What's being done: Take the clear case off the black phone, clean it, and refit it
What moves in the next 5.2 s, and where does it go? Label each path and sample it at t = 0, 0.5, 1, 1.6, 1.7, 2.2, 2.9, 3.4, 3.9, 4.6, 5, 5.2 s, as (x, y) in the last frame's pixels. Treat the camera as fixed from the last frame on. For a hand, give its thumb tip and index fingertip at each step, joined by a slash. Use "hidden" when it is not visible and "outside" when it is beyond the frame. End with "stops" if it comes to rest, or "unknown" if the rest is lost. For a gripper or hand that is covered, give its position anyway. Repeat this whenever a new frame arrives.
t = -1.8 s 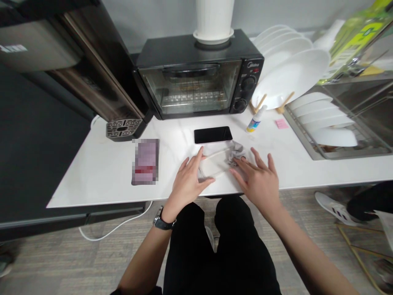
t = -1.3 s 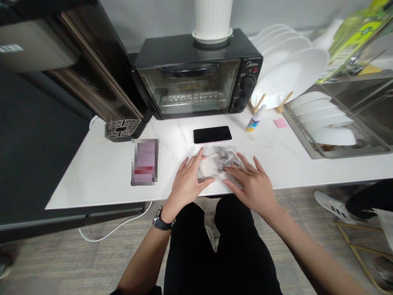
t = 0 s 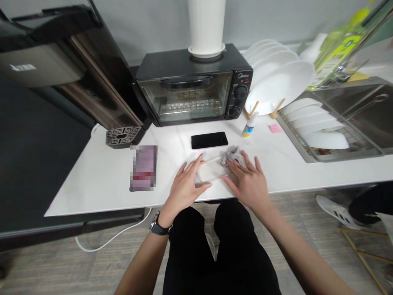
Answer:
clear phone case: (214, 168) (215, 168) (214, 168) (215, 168) (216, 167) (217, 168) (213, 173) (217, 173) (220, 171) (215, 174) (218, 172) (223, 168)
grey cleaning cloth: (233, 157) (233, 161) (228, 164) (231, 164) (230, 158) (234, 161) (223, 164) (230, 162) (238, 161) (222, 162) (234, 162) (210, 171)
right hand: (220, 177)/(222, 163) (224, 179)/(223, 166) (224, 184)/(219, 171) (225, 181)/(224, 169) (220, 179)/(223, 165) (226, 179)/(227, 166) (214, 187)/(215, 170) (218, 183)/(221, 167) (226, 180)/(228, 168) (210, 188)/(213, 170) (224, 180)/(226, 165) (203, 196)/(203, 179)

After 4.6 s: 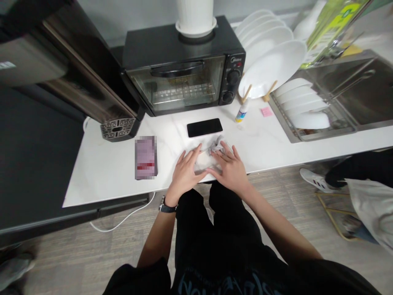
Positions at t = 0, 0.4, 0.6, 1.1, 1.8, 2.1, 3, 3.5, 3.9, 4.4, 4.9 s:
clear phone case: (211, 158) (214, 156) (218, 152) (219, 155) (217, 155) (214, 158) (212, 157) (211, 158) (214, 156) stops
grey cleaning cloth: (217, 147) (228, 147) (206, 156) (211, 152) (213, 159) (213, 152) (223, 146) (215, 149) (229, 147) stops
right hand: (207, 171)/(209, 155) (219, 163)/(221, 150) (202, 178)/(201, 163) (206, 175)/(205, 160) (212, 175)/(211, 165) (204, 173)/(207, 158) (211, 169)/(212, 154) (209, 172)/(209, 158) (219, 163)/(221, 152) stops

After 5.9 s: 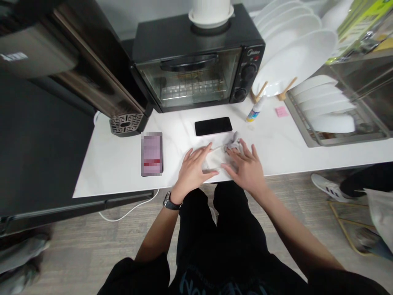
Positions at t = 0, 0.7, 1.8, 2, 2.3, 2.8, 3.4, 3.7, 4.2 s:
grey cleaning cloth: (233, 146) (242, 145) (213, 166) (245, 151) (215, 163) (218, 166) (242, 149) (205, 169) (206, 167)
left hand: (217, 171)/(214, 139) (213, 170)/(218, 160) (207, 169)/(216, 170) (212, 169)/(220, 165) (209, 168)/(215, 171) (209, 169)/(218, 169) (211, 169)/(220, 166) (207, 169)/(211, 176) (207, 169)/(210, 175)
right hand: (221, 168)/(224, 154) (244, 162)/(241, 149) (210, 190)/(206, 168) (229, 174)/(237, 151) (209, 185)/(209, 161) (216, 183)/(214, 160) (229, 174)/(232, 150) (206, 192)/(199, 171) (205, 192)/(201, 170)

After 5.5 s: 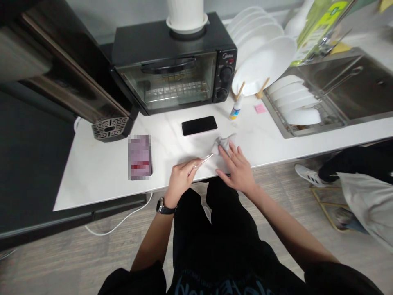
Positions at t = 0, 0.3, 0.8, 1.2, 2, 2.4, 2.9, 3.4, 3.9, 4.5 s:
grey cleaning cloth: (223, 145) (213, 158) (223, 147) (218, 152) (194, 166) (194, 165) (198, 165) (202, 166) (204, 164) (211, 156)
left hand: (199, 166)/(203, 165) (197, 167)/(201, 169) (199, 167)/(203, 166) (199, 167)/(205, 168) (197, 167)/(199, 174) (197, 167)/(200, 174) (197, 166)/(202, 173) (198, 166)/(201, 171) (197, 167)/(201, 171) (198, 166)/(203, 167)
right hand: (214, 172)/(214, 150) (210, 175)/(204, 157) (214, 169)/(214, 149) (211, 171)/(208, 153) (200, 183)/(192, 166) (199, 183)/(192, 165) (200, 182)/(193, 166) (208, 177)/(200, 162) (206, 178)/(200, 162) (213, 171)/(210, 154)

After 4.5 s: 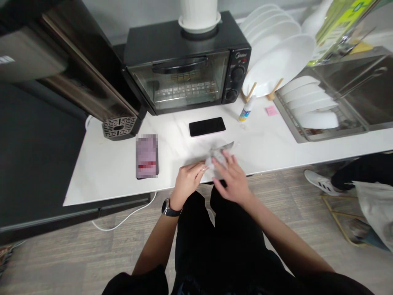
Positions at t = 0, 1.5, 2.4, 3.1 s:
grey cleaning cloth: (219, 157) (241, 146) (222, 155) (240, 144)
right hand: (221, 174)/(218, 155) (228, 169)/(231, 151) (220, 173)/(217, 156) (225, 169)/(224, 149)

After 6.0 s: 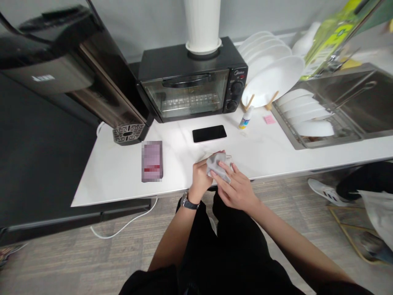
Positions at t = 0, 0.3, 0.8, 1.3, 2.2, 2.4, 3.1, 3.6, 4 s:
clear phone case: hidden (211, 159) (214, 163) (218, 163) stops
grey cleaning cloth: (219, 166) (220, 166) (228, 166) (237, 161) (237, 166) (238, 164) (239, 169) (230, 172) (239, 161)
right hand: (223, 182)/(212, 169) (223, 183)/(216, 171) (227, 182)/(225, 169) (230, 180)/(230, 165) (230, 184)/(233, 169) (229, 184)/(231, 171) (227, 188)/(233, 174) (229, 185)/(228, 173) (230, 183)/(231, 170)

